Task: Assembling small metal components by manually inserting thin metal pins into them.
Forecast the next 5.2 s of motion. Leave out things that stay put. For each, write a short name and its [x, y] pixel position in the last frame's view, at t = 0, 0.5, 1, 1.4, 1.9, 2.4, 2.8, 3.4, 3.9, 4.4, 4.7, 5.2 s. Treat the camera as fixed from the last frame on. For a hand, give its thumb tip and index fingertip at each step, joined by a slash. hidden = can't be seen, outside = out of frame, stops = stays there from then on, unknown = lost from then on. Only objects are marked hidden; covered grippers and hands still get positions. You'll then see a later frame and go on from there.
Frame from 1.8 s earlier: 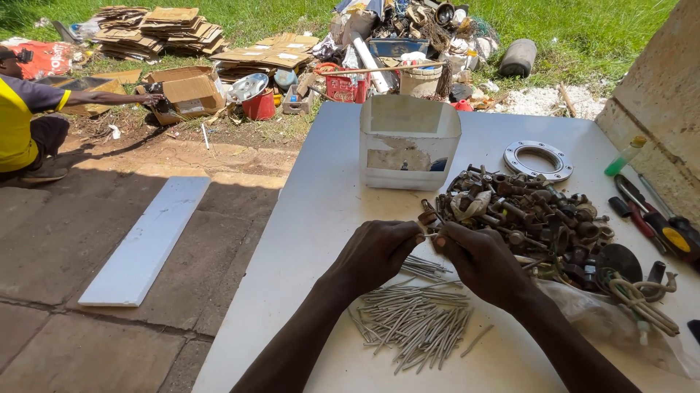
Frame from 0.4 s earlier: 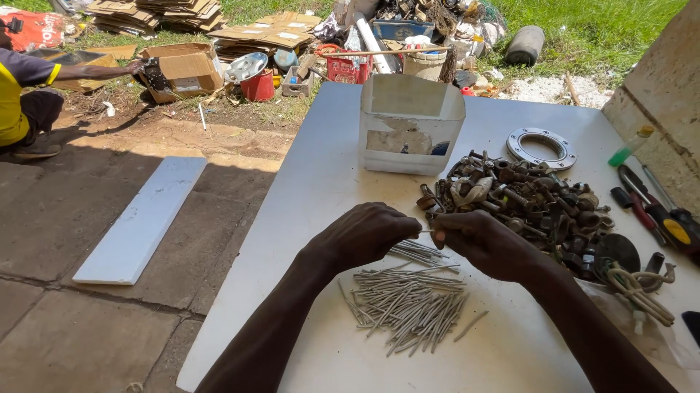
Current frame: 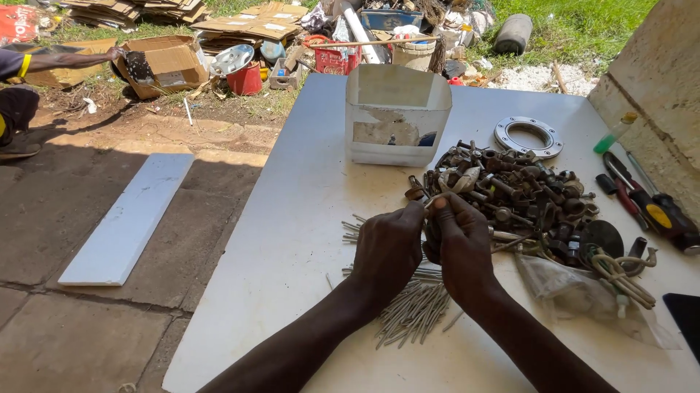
thin metal pin: [429, 203] [416, 235] [426, 208] [420, 223] [428, 202] [415, 207] [431, 199] [419, 204] [419, 214] [418, 218] [418, 199] [450, 202]
left hand: [416, 218]/[420, 222] [398, 223]/[400, 233] [416, 224]/[418, 225] [405, 218]/[408, 229] [418, 219]/[422, 218] [397, 209]/[404, 216] [423, 216]/[424, 221] [402, 216]/[409, 218] [402, 214]/[409, 222] [407, 217]/[407, 238] [405, 208]/[418, 225] [398, 186]/[406, 204]
right hand: [438, 197]/[423, 219] [424, 226]/[408, 223] [433, 204]/[416, 222] [432, 220]/[417, 232] [435, 194]/[421, 217] [426, 207]/[411, 213] [442, 189]/[423, 210] [426, 200]/[417, 221] [428, 212]/[415, 213] [434, 218]/[416, 225] [439, 194]/[419, 204] [453, 191]/[446, 190]

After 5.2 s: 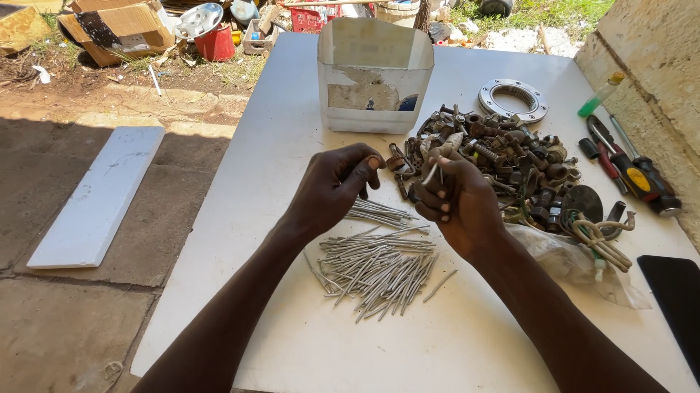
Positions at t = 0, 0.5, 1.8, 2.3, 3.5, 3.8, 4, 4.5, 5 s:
thin metal pin: [431, 175] [430, 191] hidden hidden hidden hidden hidden hidden hidden
thin metal pin: hidden [346, 202] [394, 179] [370, 212] [411, 178] [404, 166] [398, 185] [398, 174] [407, 174]
left hand: [376, 160]/[385, 178] [355, 209]/[364, 210] [390, 178]/[393, 189] [385, 148]/[434, 156] [414, 201]/[418, 173] [392, 179]/[411, 172] [376, 184]/[390, 188] [379, 187]/[386, 187] [391, 188]/[405, 182]
right hand: [435, 163]/[427, 162] [399, 184]/[398, 191] [405, 172]/[395, 201] [389, 202]/[387, 226] [433, 160]/[414, 181] [415, 165]/[405, 193] [406, 184]/[396, 205] [412, 172]/[400, 195] [420, 166]/[406, 197]

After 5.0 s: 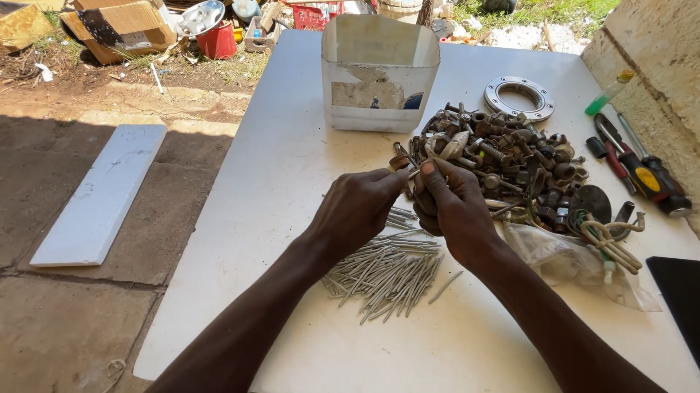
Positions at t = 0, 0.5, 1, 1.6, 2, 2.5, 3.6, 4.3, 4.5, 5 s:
thin metal pin: [413, 172] [407, 177] [408, 193] [410, 192] [418, 192] [419, 171] hidden hidden hidden hidden
thin metal pin: hidden hidden hidden hidden hidden hidden hidden [375, 205] [377, 204] [385, 187]
left hand: [396, 187]/[411, 180] [389, 182]/[398, 180] [387, 188]/[398, 196] [393, 193]/[392, 206] [408, 191]/[415, 211] [398, 177]/[411, 205] [356, 190]/[368, 194] [361, 214]/[370, 217] [362, 212]/[366, 217] [375, 186]/[378, 189]
right hand: [427, 163]/[412, 195] [419, 172]/[413, 202] [417, 186]/[413, 204] [423, 189]/[411, 190] [433, 188]/[420, 195] [438, 159]/[425, 189] [465, 146]/[450, 171] [416, 173]/[411, 198] [401, 184]/[398, 197] [400, 191]/[400, 198]

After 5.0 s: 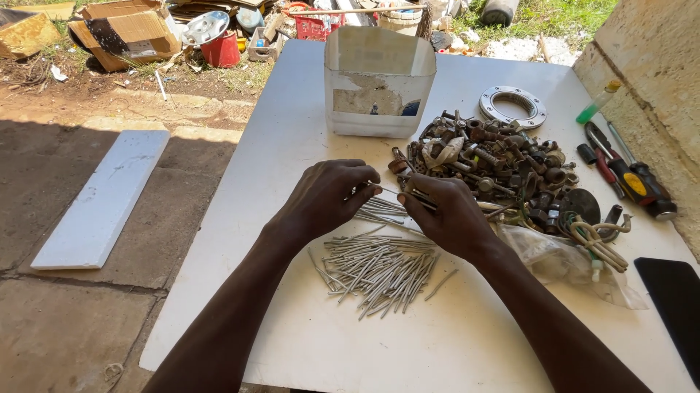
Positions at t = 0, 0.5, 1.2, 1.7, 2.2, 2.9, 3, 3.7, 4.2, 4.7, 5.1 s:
thin metal pin: [386, 189] [393, 191] [396, 186] [407, 169] [401, 175] [405, 178] [408, 173] [396, 191] [413, 181] [393, 191] [394, 182]
left hand: [377, 188]/[379, 191] [383, 186]/[385, 191] [386, 180]/[389, 189] [395, 170]/[399, 195] [388, 173]/[391, 196] [403, 187]/[402, 193] [402, 185]/[403, 191] [381, 191]/[384, 198] [403, 197]/[411, 190] [382, 192]/[383, 201] [377, 182]/[386, 189]
right hand: [400, 193]/[401, 200] [404, 193]/[398, 202] [410, 186]/[404, 212] [429, 169]/[412, 193] [419, 176]/[403, 202] [424, 171]/[401, 196] [424, 168]/[401, 193] [406, 188]/[402, 215] [428, 172]/[410, 203] [409, 188]/[388, 205] [408, 185]/[397, 215]

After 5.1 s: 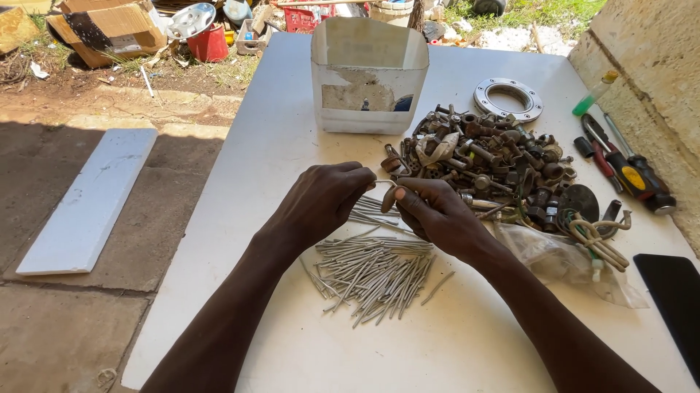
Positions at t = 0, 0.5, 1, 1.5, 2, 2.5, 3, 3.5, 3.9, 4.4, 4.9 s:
thin metal pin: [386, 182] [403, 179] [390, 190] [409, 179] [385, 205] [399, 179] [389, 201] [384, 175] [397, 185] hidden hidden
left hand: [369, 182]/[378, 189] [393, 196]/[394, 206] [369, 191]/[371, 200] [401, 190]/[404, 206] [369, 198]/[378, 208] [389, 192]/[384, 207] [376, 195]/[377, 214] [378, 182]/[404, 187] [397, 192]/[404, 159] [347, 205]/[360, 203] [363, 203]/[367, 203]
right hand: [401, 185]/[390, 217] [419, 174]/[402, 206] [403, 192]/[383, 183] [422, 175]/[401, 204] [398, 201]/[382, 197] [409, 179]/[394, 205] [401, 201]/[402, 223] [426, 166]/[429, 197] [406, 175]/[391, 191] [451, 147]/[438, 178] [456, 149]/[452, 193]

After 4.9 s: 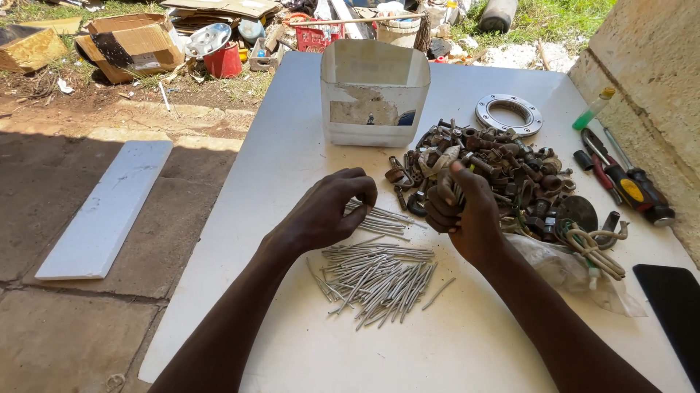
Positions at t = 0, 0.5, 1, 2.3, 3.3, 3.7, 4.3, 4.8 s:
thin metal pin: [370, 207] [385, 192] [390, 195] [384, 187] [388, 189] [395, 180] [400, 185] [400, 186]
left hand: [368, 211]/[372, 211] [363, 190]/[371, 190] [368, 197]/[372, 195] [375, 190]/[379, 188] [362, 164]/[399, 169] [387, 183]/[421, 154] [416, 199]/[426, 154] [406, 202]/[408, 174]
right hand: [456, 161]/[453, 202] [463, 153]/[441, 173] [440, 167]/[436, 196] [397, 180]/[392, 188] [411, 179]/[402, 185] [411, 177]/[401, 186] [401, 187]/[398, 195] [412, 178]/[400, 193]

